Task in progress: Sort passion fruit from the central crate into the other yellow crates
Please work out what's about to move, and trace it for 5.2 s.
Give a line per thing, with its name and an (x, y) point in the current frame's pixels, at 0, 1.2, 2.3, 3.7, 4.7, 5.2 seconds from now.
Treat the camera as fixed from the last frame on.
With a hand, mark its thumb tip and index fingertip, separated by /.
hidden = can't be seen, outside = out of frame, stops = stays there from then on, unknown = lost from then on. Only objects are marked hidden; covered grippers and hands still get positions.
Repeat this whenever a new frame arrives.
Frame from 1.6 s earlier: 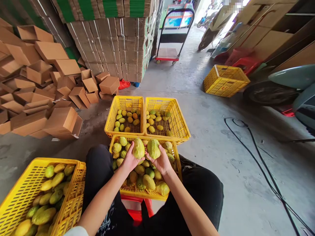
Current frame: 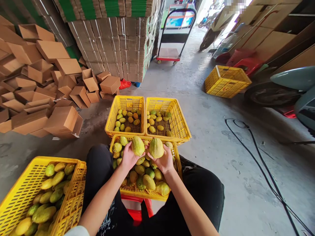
right hand: (162, 144)/(156, 141) (158, 146)/(153, 145) (160, 147)/(154, 144) (162, 144)/(155, 142) (162, 146)/(155, 142) (155, 145)/(151, 144)

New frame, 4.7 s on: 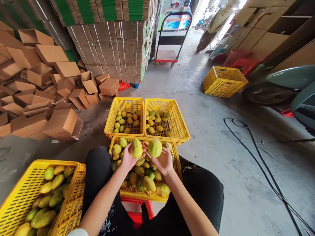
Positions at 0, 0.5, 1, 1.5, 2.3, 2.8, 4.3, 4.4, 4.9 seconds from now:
left hand: (132, 143)/(138, 142) (133, 142)/(141, 145) (132, 143)/(137, 143) (132, 144)/(136, 143) (136, 144)/(139, 141) (134, 142)/(140, 143) (134, 143)/(140, 143) (135, 143)/(140, 143) (138, 145)/(139, 142)
right hand: (161, 146)/(154, 143) (154, 146)/(150, 145) (161, 144)/(155, 143) (160, 146)/(154, 144) (158, 145)/(152, 144) (159, 145)/(153, 143) (158, 146)/(153, 144) (158, 146)/(153, 144) (154, 148)/(151, 144)

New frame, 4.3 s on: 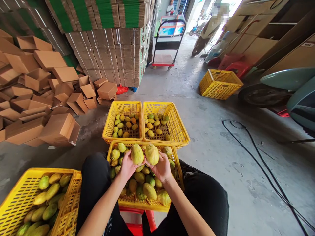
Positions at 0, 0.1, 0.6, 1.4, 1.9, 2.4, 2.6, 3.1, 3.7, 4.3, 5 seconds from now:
yellow-green oval fruit: (137, 154) (137, 154) (137, 156) (127, 172) (121, 180) (127, 179) (129, 176) stops
yellow-green oval fruit: (152, 155) (152, 154) (152, 157) (155, 168) (155, 188) (154, 183) (152, 179) (153, 181) (158, 182) (153, 179) (154, 181)
left hand: (132, 149)/(138, 148) (133, 149)/(139, 149) (137, 151)/(138, 147) (124, 164)/(129, 161) (117, 172)/(124, 169) (124, 172)/(129, 171) (124, 171)/(130, 168) (122, 169)/(129, 168) (121, 167)/(130, 165) (123, 169)/(128, 163) (123, 169)/(130, 167)
right hand: (157, 151)/(151, 149) (158, 151)/(152, 149) (153, 153)/(149, 149) (155, 165)/(154, 160) (162, 184)/(154, 175) (160, 178)/(154, 174) (159, 178)/(151, 172) (156, 178)/(155, 173) (164, 176)/(156, 172) (161, 180)/(156, 171) (160, 178)/(156, 171)

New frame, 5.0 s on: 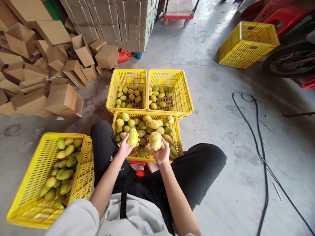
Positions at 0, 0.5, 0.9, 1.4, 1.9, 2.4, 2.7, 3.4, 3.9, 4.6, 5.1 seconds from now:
right hand: (162, 138)/(158, 134) (163, 139)/(159, 133) (161, 139)/(157, 132) (156, 140)/(156, 132) (159, 139)/(155, 132) (156, 139)/(154, 136) (161, 140)/(156, 134) (158, 138)/(152, 137) (161, 137)/(156, 136) stops

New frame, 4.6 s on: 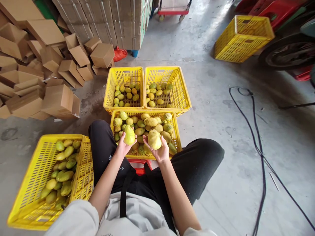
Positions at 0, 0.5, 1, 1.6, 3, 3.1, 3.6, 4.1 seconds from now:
yellow-green oval fruit: (129, 136) (131, 136) (129, 136) (132, 136) (131, 136) (131, 136) (133, 141) (135, 139)
left hand: (125, 131)/(130, 128) (126, 130)/(134, 129) (127, 131)/(130, 128) (127, 133)/(132, 127) (126, 131)/(133, 127) (126, 132)/(133, 128) (130, 136)/(138, 133) (131, 136)/(136, 128)

